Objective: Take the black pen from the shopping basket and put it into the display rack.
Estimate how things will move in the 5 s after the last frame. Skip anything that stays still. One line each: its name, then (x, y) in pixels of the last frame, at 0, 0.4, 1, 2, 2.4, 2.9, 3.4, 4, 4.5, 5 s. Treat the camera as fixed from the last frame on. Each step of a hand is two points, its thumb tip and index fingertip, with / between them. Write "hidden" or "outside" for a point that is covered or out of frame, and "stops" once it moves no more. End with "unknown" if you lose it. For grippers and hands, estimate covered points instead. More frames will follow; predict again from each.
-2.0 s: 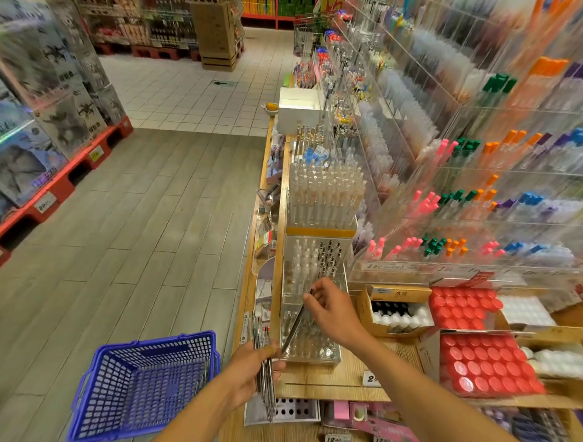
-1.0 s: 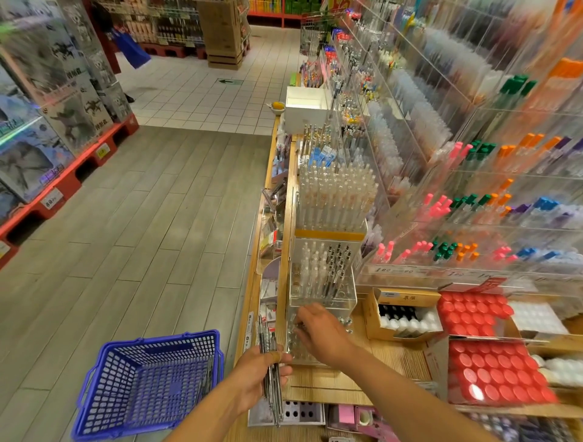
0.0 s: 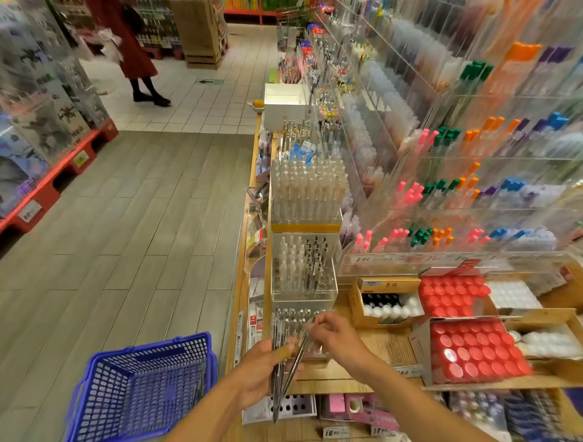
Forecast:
bunch of black pens: (277, 369) (280, 379) (286, 381) (287, 380) (286, 377) (280, 374) (276, 365) (280, 367) (293, 370) (272, 364)
black pen: (298, 358) (338, 326) (333, 334) hidden hidden hidden hidden hidden hidden hidden
black pen: hidden hidden hidden hidden (300, 383) (324, 342) (328, 326) hidden hidden hidden
black pen: hidden hidden hidden hidden hidden hidden hidden hidden (298, 361) (315, 326)
left hand: (298, 346)/(296, 344) (298, 355)/(287, 350) (300, 357)/(299, 354) (301, 357)/(306, 358) (304, 361)/(310, 366) (290, 350)/(299, 354) (286, 346)/(294, 348) (291, 346)/(299, 346) (311, 353)/(317, 355) (280, 342)/(290, 349)
right hand: (309, 328)/(310, 332) (344, 314)/(346, 314) (330, 331)/(333, 328) (300, 351)/(299, 348) (305, 353)/(312, 351) (342, 315)/(345, 313) (328, 317)/(331, 317) (323, 326)/(320, 326) (303, 328)/(300, 325) (332, 302)/(329, 305)

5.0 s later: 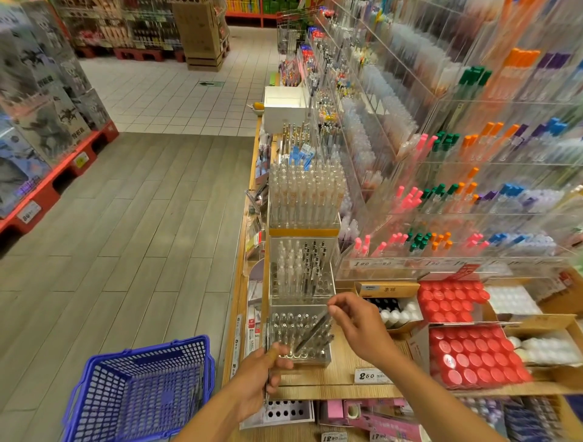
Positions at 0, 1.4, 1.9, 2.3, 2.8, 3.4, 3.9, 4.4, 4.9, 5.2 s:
left hand: (277, 347)/(287, 354) (292, 339)/(295, 333) (305, 340)/(306, 335) (306, 339)/(306, 328) (308, 347)/(306, 335) (307, 345)/(307, 338) (294, 351)/(297, 349) outside outside outside
right hand: (330, 307)/(327, 310) (312, 339)/(314, 337) (329, 340)/(318, 329) (330, 340)/(324, 329) (328, 340)/(324, 330) (333, 339)/(327, 332) (333, 344)/(335, 355) (262, 384)/(256, 395) (130, 426)/(130, 435) (121, 411)/(122, 415)

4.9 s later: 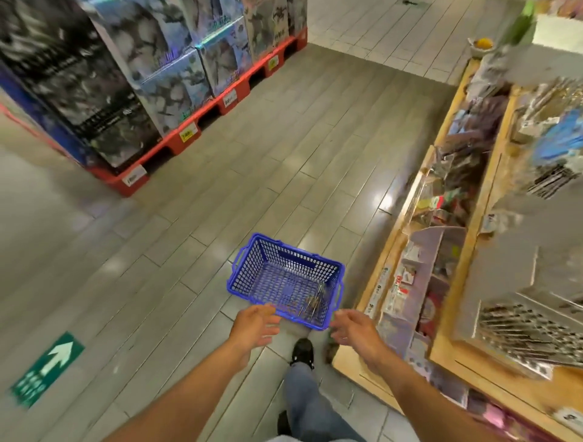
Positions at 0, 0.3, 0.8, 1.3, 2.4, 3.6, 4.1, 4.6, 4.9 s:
bunch of black pens: (315, 302) (315, 302) (315, 302) (315, 302) (285, 286) stops
left hand: (271, 308)/(276, 311) (260, 278)/(265, 284) (271, 262)/(273, 265) (272, 268)/(275, 273) (288, 276)/(290, 278) (294, 274)/(293, 279) stops
right hand: (336, 312)/(332, 318) (315, 294)/(313, 296) (309, 298)/(308, 297) (296, 302)/(297, 303) (286, 283)/(288, 282) (287, 281)/(286, 283) (300, 287)/(302, 289) (301, 289)/(302, 292) (279, 284)/(282, 285)

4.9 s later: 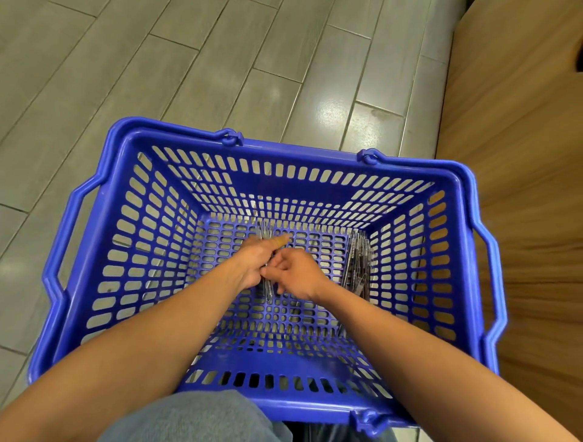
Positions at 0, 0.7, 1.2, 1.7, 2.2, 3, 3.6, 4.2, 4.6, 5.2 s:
left hand: (291, 235)/(279, 240) (282, 239)/(269, 242) (288, 238)/(279, 246) (285, 236)/(284, 242) (279, 243)/(281, 248) (289, 246)/(287, 249) (289, 242)/(286, 247) (282, 250)/(283, 253) (279, 247)/(282, 250) (297, 256)/(298, 255)
right hand: (262, 271)/(270, 270) (349, 269)/(352, 261) (304, 268)/(308, 261) (323, 273)/(327, 274) (310, 262)/(317, 260) (337, 245)/(343, 238) (311, 242)/(314, 238) (311, 259)/(316, 255) (346, 282)/(347, 267) (287, 240)/(291, 243)

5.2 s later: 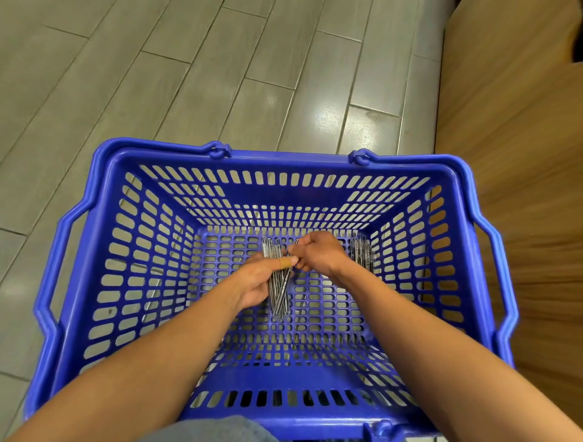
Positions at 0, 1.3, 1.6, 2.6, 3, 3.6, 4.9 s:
bunch of black pens: (277, 278) (271, 275) (264, 272) (286, 266) (286, 267) (291, 269) (296, 269)
left hand: (299, 265)/(300, 264) (293, 251)/(293, 259) (282, 253)/(277, 254) (309, 248)/(303, 249) (305, 249)/(303, 251) (312, 246)/(315, 249) (324, 260)/(323, 259)
right hand: (288, 249)/(292, 252) (268, 268)/(277, 265) (323, 227)/(337, 225) (372, 253)/(387, 247) (353, 258)/(360, 255) (304, 255)/(304, 252) (314, 246)/(314, 244)

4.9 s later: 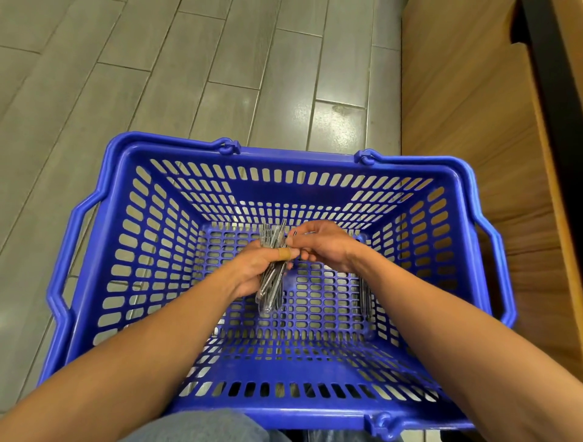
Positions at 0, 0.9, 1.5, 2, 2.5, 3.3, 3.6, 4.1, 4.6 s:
bunch of black pens: (271, 269) (272, 268) (270, 260) (261, 262) (264, 265) (146, 184) hidden hidden hidden
left hand: (297, 257)/(298, 255) (294, 254)/(288, 254) (287, 239)/(291, 245) (277, 247)/(276, 245) (280, 250)/(278, 249) (215, 152)/(223, 162) unknown
right hand: (287, 244)/(287, 241) (340, 265)/(347, 268) (269, 254)/(281, 254) (360, 274)/(368, 256) (359, 280)/(369, 257) (459, 93)/(455, 124) unknown

